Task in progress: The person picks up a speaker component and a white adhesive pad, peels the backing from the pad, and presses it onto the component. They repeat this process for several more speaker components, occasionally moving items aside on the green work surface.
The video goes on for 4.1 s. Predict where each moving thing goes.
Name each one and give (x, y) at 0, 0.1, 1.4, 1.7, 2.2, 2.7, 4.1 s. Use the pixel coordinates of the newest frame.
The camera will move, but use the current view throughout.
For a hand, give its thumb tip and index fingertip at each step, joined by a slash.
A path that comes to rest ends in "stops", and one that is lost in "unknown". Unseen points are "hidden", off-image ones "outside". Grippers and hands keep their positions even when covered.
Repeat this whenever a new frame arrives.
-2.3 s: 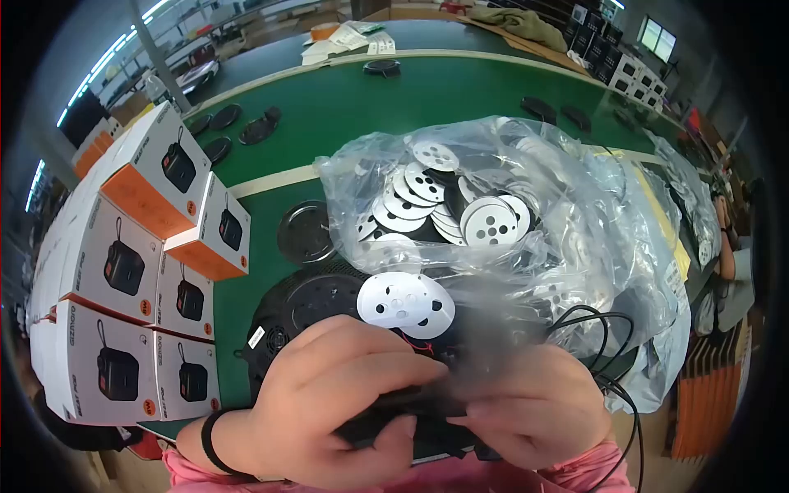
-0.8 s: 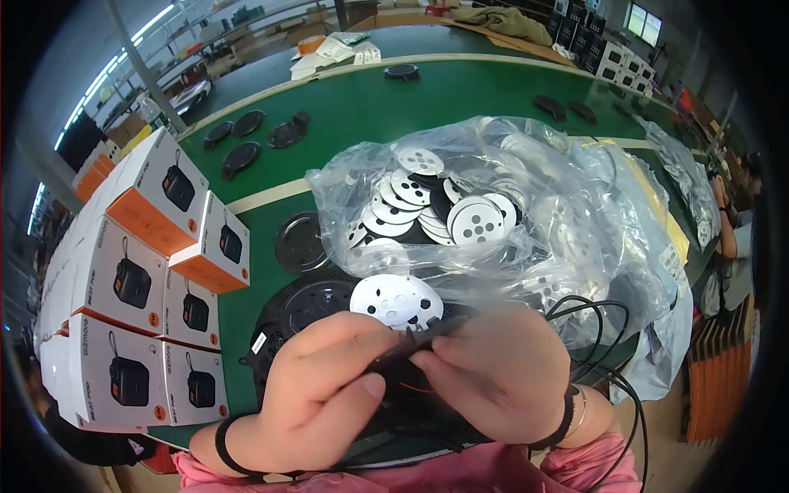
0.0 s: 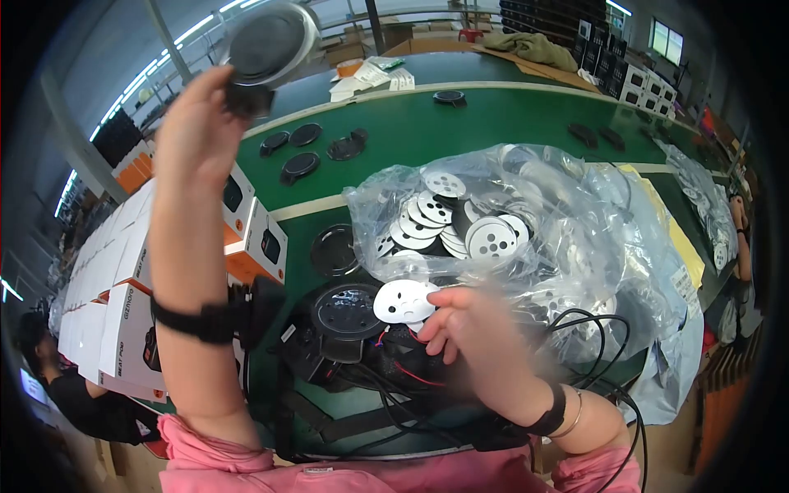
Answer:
round black speaker component: (269, 44) (323, 111) (507, 135) stops
round black speaker component: (345, 148) (345, 148) (345, 148) (345, 148) (345, 148) (420, 108) (383, 18)
left hand: (223, 67)/(236, 65) (297, 105)/(298, 109) (330, 190)/(324, 185) (329, 143)/(327, 139) (403, 162)/(399, 150) (419, 150)/(418, 133) outside
right hand: (452, 319)/(431, 301) (444, 334)/(433, 307) (448, 343)/(437, 315) (457, 341)/(439, 314) (460, 319)/(448, 294) (464, 309)/(456, 286) (525, 251)/(519, 234)

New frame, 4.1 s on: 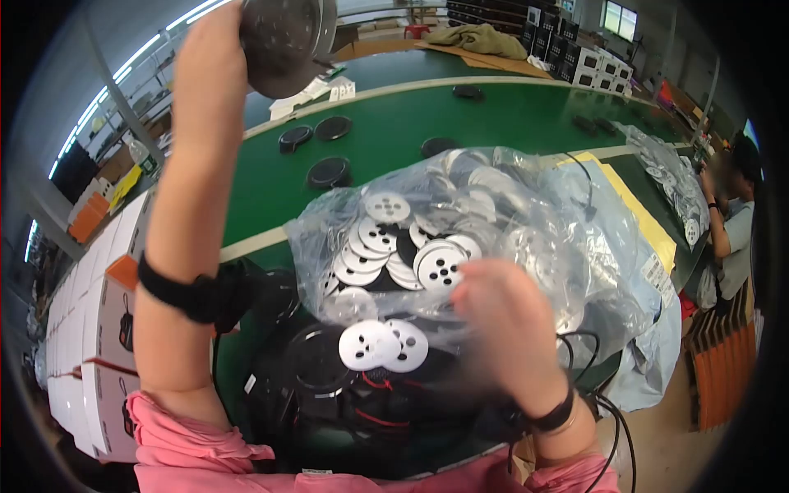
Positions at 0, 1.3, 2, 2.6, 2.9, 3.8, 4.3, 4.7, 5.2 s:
round black speaker component: (286, 43) (266, 393) (240, 378) (338, 470) (361, 472) (364, 461) (371, 470) (308, 441) (224, 444)
round black speaker component: (323, 357) (296, 354) (267, 302) (285, 315) stops
round adhesive pad with holes: (443, 269) (401, 318) (422, 321) (393, 357) (383, 354) (368, 347) (388, 365) (334, 359) (308, 341)
white round backing paper: hidden hidden hidden hidden hidden hidden hidden (384, 370) (383, 334)
left hand: (238, 11)/outside (331, 398)/(304, 350) (240, 300)/(244, 306) (369, 412)/(385, 385) (357, 413)/(375, 392) (351, 414)/(363, 362) (351, 429)/(374, 370) (295, 369)/(310, 367) (263, 345)/(290, 347)
right hand: (471, 295)/(465, 276) (406, 322)/(413, 298) (435, 318)/(436, 293) (396, 394)/(388, 379) (394, 399)/(381, 383) (385, 398)/(382, 387) (391, 397)/(393, 391) (424, 391)/(426, 382) (393, 362)/(389, 354)

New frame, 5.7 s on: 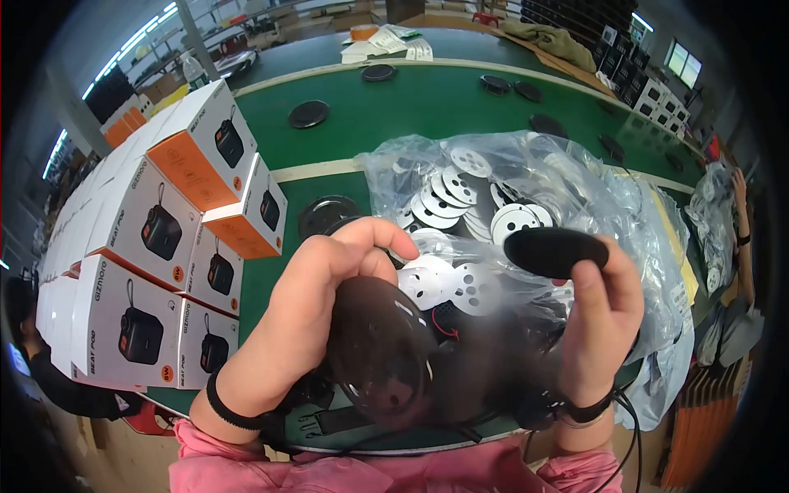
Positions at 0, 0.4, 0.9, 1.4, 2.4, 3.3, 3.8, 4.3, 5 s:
round black speaker component: (380, 351) (418, 312) (507, 278) (433, 279) (438, 346) (449, 370) (456, 354) (457, 369) (465, 365)
round adhesive pad with holes: (556, 251) (589, 343) (591, 331) (592, 319) hidden hidden hidden hidden hidden
left hand: (359, 244)/(409, 257) (400, 279)/(415, 243) (478, 361)/(492, 276) (377, 253)/(409, 228) (411, 366)/(460, 308) (433, 378)/(463, 334) (438, 379)/(468, 320) (437, 379)/(467, 339) (443, 381)/(467, 350)
right hand: (572, 274)/(580, 251) (623, 314)/(591, 315) (565, 268)/(517, 253) (590, 337)/(598, 290) (507, 383)/(497, 360) (498, 386)/(514, 381) (510, 384)/(516, 374) (505, 387)/(515, 382) (498, 372)/(518, 364)

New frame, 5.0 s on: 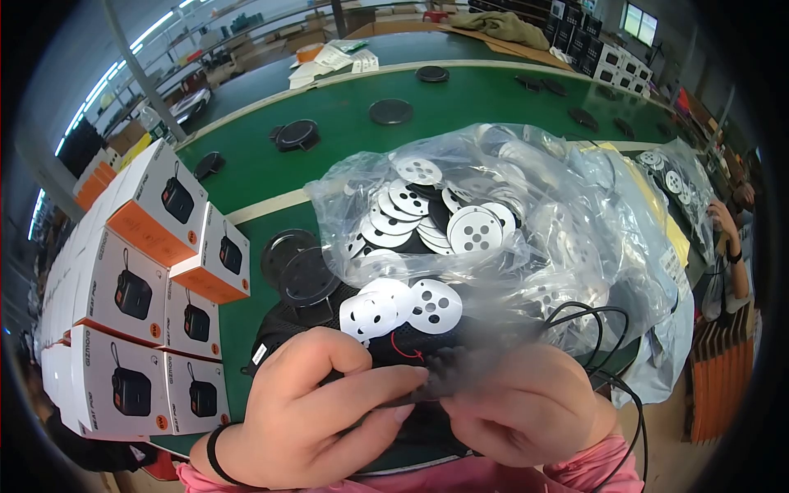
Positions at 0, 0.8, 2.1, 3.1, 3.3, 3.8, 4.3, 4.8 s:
round black speaker component: (425, 388) (411, 360) outside (437, 113) stops
round black speaker component: (298, 132) (298, 132) (298, 132) (298, 132) (298, 132) (434, 85) (435, 69) (516, 48)
round black speaker component: (296, 141) (296, 141) (296, 141) (296, 141) (296, 141) (430, 93) (423, 80) (479, 60)
left hand: (388, 414)/(405, 383) (390, 390)/(409, 352) (179, 64)/(210, 30) (375, 108)/(370, 102) (376, 87)/(376, 80) (397, 132)/(403, 127) (384, 101)/(386, 93) (397, 68)/(413, 75)
right hand: (448, 399)/(460, 394) (443, 363)/(464, 349) (434, 348)/(444, 265) (428, 377)/(426, 313) (443, 364)/(439, 303) (495, 299)/(495, 242) (485, 299)/(482, 247) (494, 297)/(511, 235)

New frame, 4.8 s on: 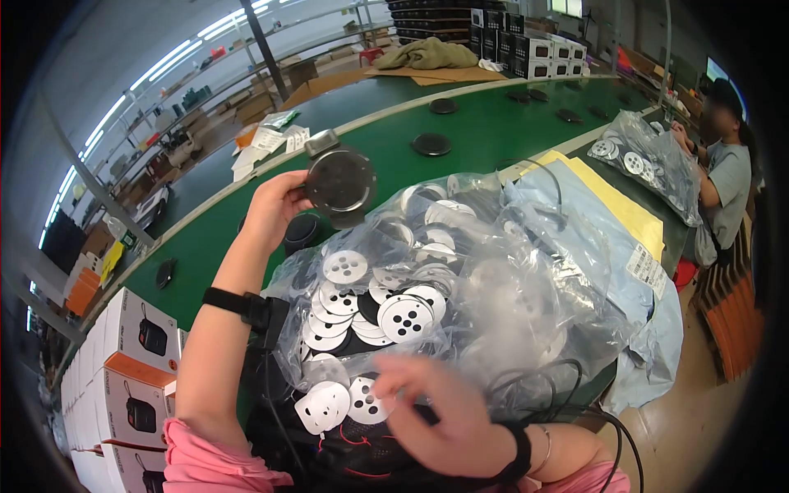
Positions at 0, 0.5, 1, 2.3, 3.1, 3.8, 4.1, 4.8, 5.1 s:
round black speaker component: (340, 182) (420, 274) (375, 361) (309, 428) outside hidden hidden hidden hidden
round black speaker component: (338, 176) (421, 253) (263, 253) (296, 294) stops
round adhesive pad with holes: (406, 319) (406, 319) hidden (400, 323) (344, 433) (335, 425) (349, 432) (334, 426) (344, 429)
left hand: (296, 174)/(314, 174) (368, 247)/(392, 240) (248, 244)/(250, 244) (287, 420)/(288, 391) (341, 469)/(320, 415) (334, 470)/(301, 413) (344, 473)/(315, 423) (340, 470)/(298, 414) (349, 474)/(308, 421)
right hand: (388, 410)/(386, 364) (455, 290)/(468, 267) (403, 369)/(416, 354) (407, 331)/(398, 313) (344, 459)/(338, 450) (345, 461)/(335, 450) (346, 457)/(340, 448) (341, 464)/(334, 457) (346, 466)/(343, 461)

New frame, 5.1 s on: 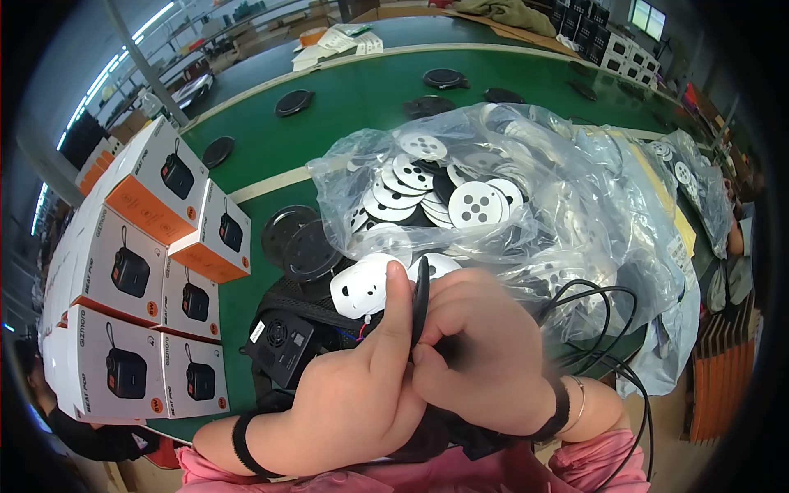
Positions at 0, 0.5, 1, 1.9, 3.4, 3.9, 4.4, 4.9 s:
round black speaker component: hidden (343, 408) (278, 393) (344, 357) (372, 341) (395, 370) (405, 377) (407, 375)
round adhesive pad with holes: (420, 302) (372, 303) (335, 277) (479, 336) hidden hidden hidden hidden
white round backing paper: hidden (432, 311) (435, 286) (391, 271) stops
left hand: (412, 368)/(391, 271) (324, 304)/(341, 292) (283, 271)/(317, 289) (337, 325)/(347, 251) (342, 379)/(370, 313) (376, 398)/(396, 346) (389, 397)/(406, 358) (391, 394)/(405, 360)
right hand: (420, 350)/(428, 337) (452, 340)/(449, 323) (434, 289)/(430, 277) (491, 351)/(483, 322) (446, 381)/(433, 367) (466, 398)/(441, 379) (455, 389)/(452, 384) (454, 386)/(449, 383)

